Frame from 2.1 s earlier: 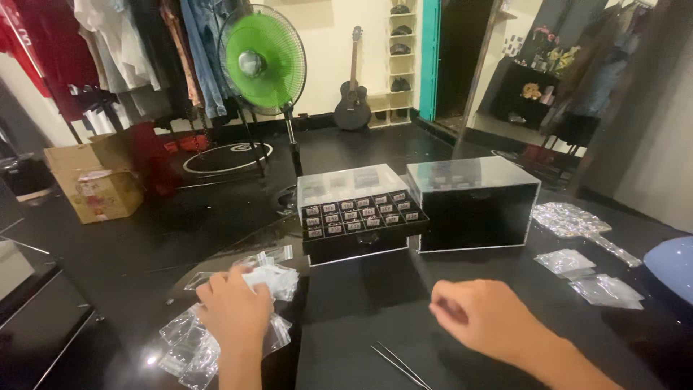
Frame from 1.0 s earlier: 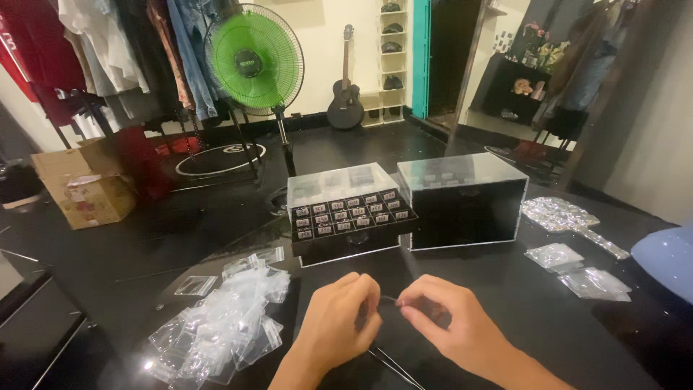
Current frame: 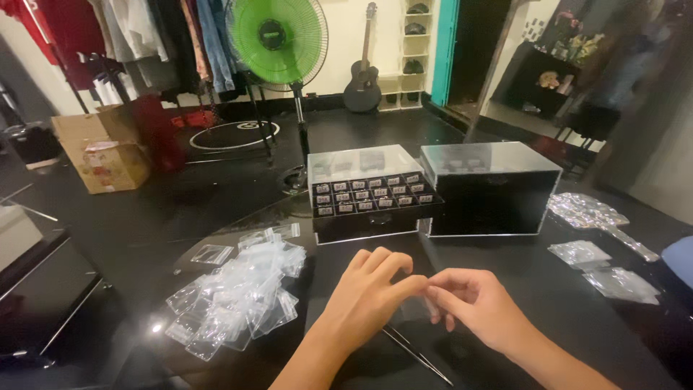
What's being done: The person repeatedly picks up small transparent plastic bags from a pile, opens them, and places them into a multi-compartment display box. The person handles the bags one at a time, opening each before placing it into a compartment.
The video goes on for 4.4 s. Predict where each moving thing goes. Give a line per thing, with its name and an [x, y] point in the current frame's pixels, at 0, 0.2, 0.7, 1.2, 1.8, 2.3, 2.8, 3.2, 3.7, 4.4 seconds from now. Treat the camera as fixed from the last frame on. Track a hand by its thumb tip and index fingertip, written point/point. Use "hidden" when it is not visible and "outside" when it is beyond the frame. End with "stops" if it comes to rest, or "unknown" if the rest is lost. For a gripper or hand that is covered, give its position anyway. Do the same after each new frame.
small clear zip bag: [417, 307] [423, 307] [417, 299] [405, 282] [403, 278] [395, 271] [398, 271] [411, 303] [407, 301] [404, 306]
left hand: [410, 282]/[416, 291] [400, 288]/[421, 293] [436, 322]/[427, 279] [417, 289]/[411, 273] [415, 289]/[407, 269] [410, 281]/[397, 262] [416, 285]/[400, 263] [404, 275]/[402, 285] [399, 276]/[395, 283] [400, 280]/[395, 297]
right hand: [425, 289]/[417, 302] [427, 293]/[422, 302] [429, 294]/[431, 296] [434, 235]/[428, 235] [397, 200]/[393, 206] [393, 197]/[397, 205] [415, 260]/[414, 257] [418, 280]/[413, 288] [411, 274]/[409, 290] [412, 280]/[407, 288]

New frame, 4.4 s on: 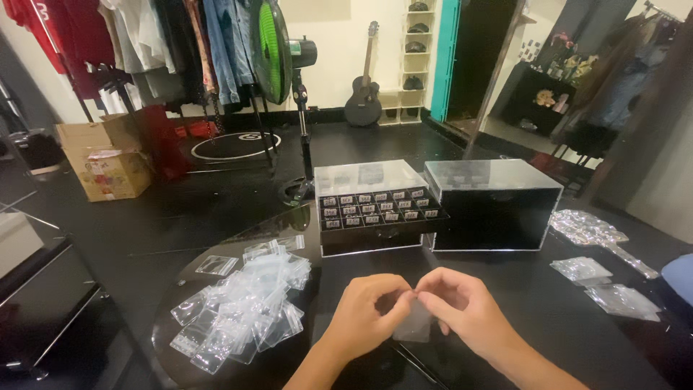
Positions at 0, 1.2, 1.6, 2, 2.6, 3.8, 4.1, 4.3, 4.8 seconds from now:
small clear zip bag: [413, 321] [411, 317] [411, 326] [418, 319] [592, 258] hidden hidden hidden hidden
small clear zip bag: hidden hidden hidden hidden hidden hidden [270, 259] [295, 248] [409, 293]
left hand: [409, 294]/[404, 311] [403, 296]/[399, 310] [404, 299]/[398, 317] [415, 292]/[407, 312] [409, 306]/[403, 310] [265, 277]/[261, 251] [258, 266]/[263, 253] [278, 253]/[290, 244] [398, 286]/[402, 284]
right hand: [420, 294]/[415, 302] [422, 293]/[417, 296] [415, 298]/[419, 311] [426, 294]/[426, 304] [605, 244]/[612, 250] [526, 235]/[536, 261] [504, 242]/[519, 265] [469, 263]/[469, 280] [420, 295]/[413, 303]

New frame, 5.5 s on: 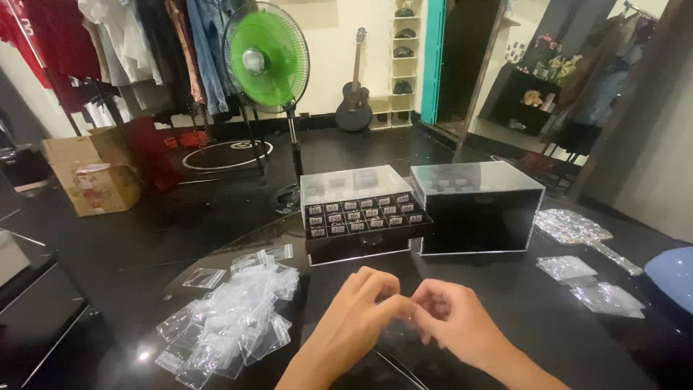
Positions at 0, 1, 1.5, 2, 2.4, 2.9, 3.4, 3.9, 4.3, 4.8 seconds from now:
small clear zip bag: [405, 315] [396, 313] [383, 286] [383, 289] [382, 289] [377, 286] [382, 287] [398, 309] [396, 320] [397, 322]
left hand: [392, 309]/[409, 313] [411, 323]/[413, 295] [393, 299]/[390, 273] [392, 303]/[390, 280] [391, 302]/[388, 277] [391, 297]/[380, 272] [398, 303]/[384, 278] [409, 302]/[392, 289] [393, 298]/[388, 308] [389, 301]/[388, 307]
right hand: [406, 312]/[413, 320] [405, 308]/[423, 304] [411, 244]/[412, 244] [376, 215]/[378, 214] [371, 209]/[379, 213] [375, 205]/[380, 213] [399, 282]/[400, 289] [409, 293]/[402, 300] [401, 302]/[402, 311] [399, 303]/[397, 309]

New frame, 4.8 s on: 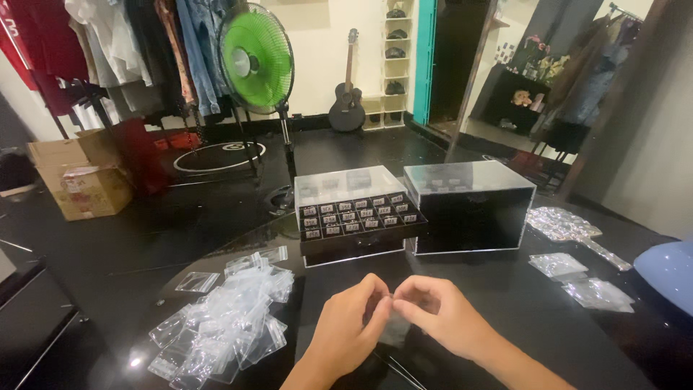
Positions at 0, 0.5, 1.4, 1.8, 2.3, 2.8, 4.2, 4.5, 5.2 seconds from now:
small clear zip bag: [394, 323] [391, 316] [390, 308] [396, 322] [393, 328] [392, 313] [564, 266] hidden hidden
left hand: [386, 301]/[385, 308] [385, 296]/[382, 312] [384, 290]/[385, 305] [393, 304]/[391, 314] [388, 303]/[379, 318] [390, 304]/[384, 315] [385, 309]/[387, 305] [383, 310]/[383, 311] [245, 281]/[250, 304]
right hand: [395, 304]/[394, 310] [399, 299]/[400, 307] [404, 290]/[407, 299] [400, 298]/[399, 306] [397, 304]/[402, 312] [400, 297]/[401, 307] [575, 262]/[571, 271] [600, 287]/[602, 287] [502, 303]/[507, 312]

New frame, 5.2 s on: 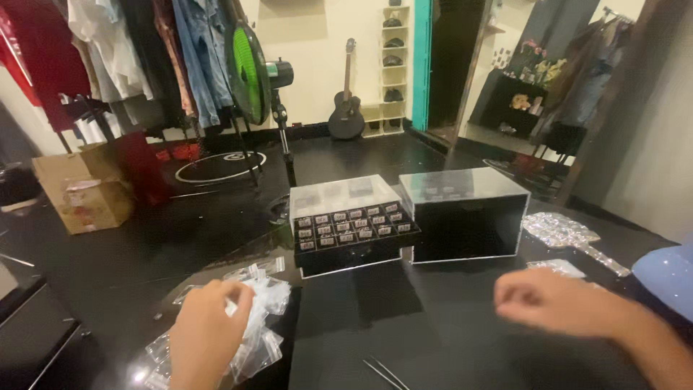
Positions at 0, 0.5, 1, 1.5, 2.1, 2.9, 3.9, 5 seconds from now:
small clear zip bag: hidden [239, 309] [394, 305] [404, 311] [399, 314] [396, 330] [380, 312] [370, 307]
left hand: [244, 292]/[250, 314] [244, 300]/[246, 297] [382, 292]/[388, 293] [383, 312]/[389, 314] [392, 319]/[393, 309] [413, 347]/[406, 317] [393, 318]/[381, 306] [387, 311]/[369, 303]
right hand: [501, 310]/[506, 319] [396, 348]/[402, 356] [404, 317]/[400, 302] [421, 295]/[415, 312] [409, 315]/[405, 322] [406, 319]/[406, 333] [367, 224]/[367, 227] [370, 214]/[373, 217]

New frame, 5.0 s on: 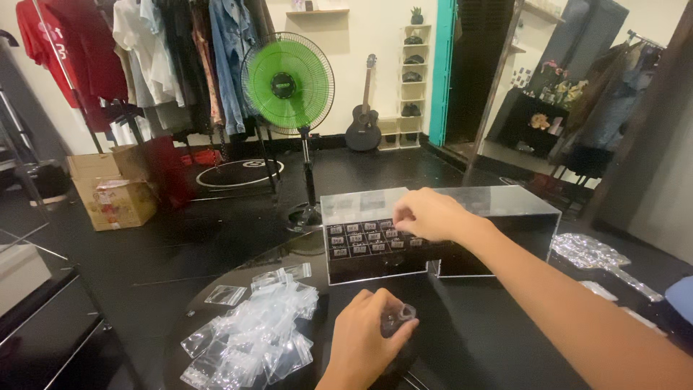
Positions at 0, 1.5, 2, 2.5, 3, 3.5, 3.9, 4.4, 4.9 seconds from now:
small clear zip bag: [397, 319] [421, 352] [418, 347] [416, 346] [417, 353] [419, 361] [419, 352] [418, 368] [578, 296]
left hand: [414, 324]/[397, 314] [417, 333]/[411, 340] [410, 326]/[409, 333] [410, 323]/[409, 344] [407, 329]/[404, 351] [412, 332]/[396, 351] [413, 322]/[398, 346] [420, 340]/[400, 353] [412, 333]/[413, 338]
right hand: [399, 226]/[400, 229] [424, 330]/[420, 340] [425, 325]/[426, 335] [430, 326]/[426, 338] [423, 326]/[422, 340] [425, 331]/[420, 342] [426, 325]/[427, 340] [426, 347]/[431, 354] [590, 290]/[592, 300]

